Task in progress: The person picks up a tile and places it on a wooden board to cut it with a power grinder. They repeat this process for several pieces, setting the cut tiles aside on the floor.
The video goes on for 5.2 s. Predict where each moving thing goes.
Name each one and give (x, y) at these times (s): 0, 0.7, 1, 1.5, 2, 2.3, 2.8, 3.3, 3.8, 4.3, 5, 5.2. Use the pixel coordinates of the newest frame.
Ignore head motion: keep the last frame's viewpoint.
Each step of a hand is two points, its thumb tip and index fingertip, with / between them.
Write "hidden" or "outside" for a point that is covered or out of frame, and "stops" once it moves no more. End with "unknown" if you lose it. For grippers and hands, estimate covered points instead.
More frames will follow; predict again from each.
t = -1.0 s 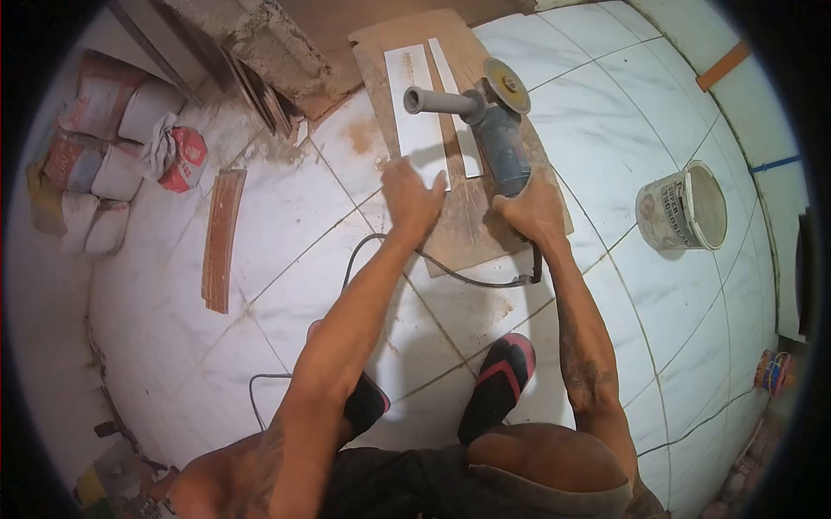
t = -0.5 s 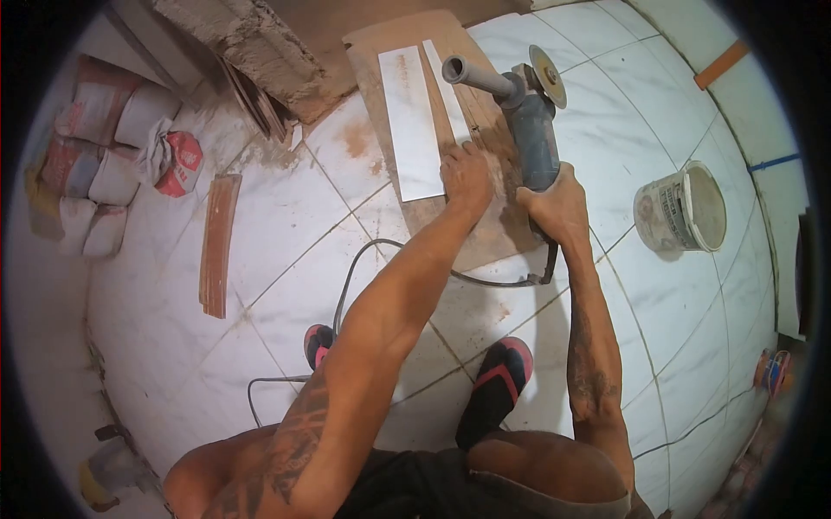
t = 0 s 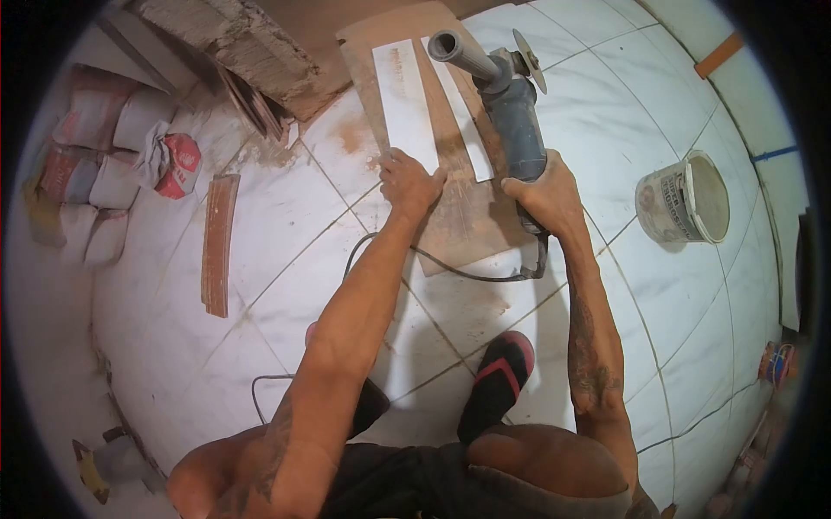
gray corded angle grinder: (517, 127) (442, 161) (436, 174) (431, 176) (426, 185) (428, 185) (428, 184) (430, 187) (430, 181) (432, 172) stops
wide white tile piece: (405, 108) (332, 125) (280, 166) (267, 183) (259, 193) (259, 196) (261, 199) (259, 201) stops
left hand: (443, 172)/(389, 152) (326, 191)/(298, 146) (264, 237)/(241, 179) (250, 289)/(221, 243) (247, 292)/(225, 257) (247, 291)/(229, 256) (250, 293)/(232, 259) (250, 293)/(233, 260) (250, 295)/(237, 262) stops
right hand: (513, 184)/(537, 165) (462, 215)/(466, 197) (457, 223)/(462, 211) (454, 222)/(461, 215) (453, 231)/(460, 221) (453, 231)/(462, 227) (452, 231)/(457, 224) (452, 234)/(458, 222) (453, 230)/(458, 220) (448, 218)/(454, 211) stops

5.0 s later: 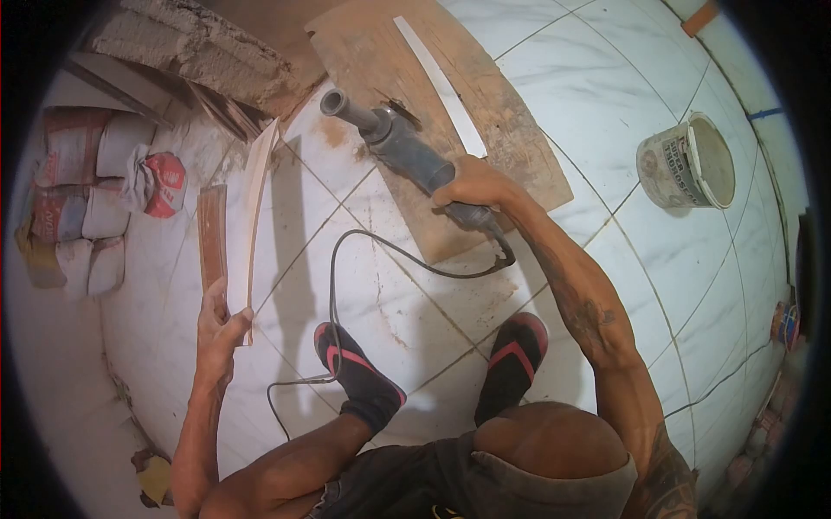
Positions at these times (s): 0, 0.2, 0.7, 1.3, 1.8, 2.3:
gray corded angle grinder: (415, 160) (414, 159) (411, 152) (411, 147) (409, 143) (411, 140)
right hand: (440, 204)/(447, 193) (438, 203)/(445, 191) (435, 197)/(447, 186) (431, 193)/(443, 187) (431, 187)/(446, 183) (430, 183)/(446, 179)

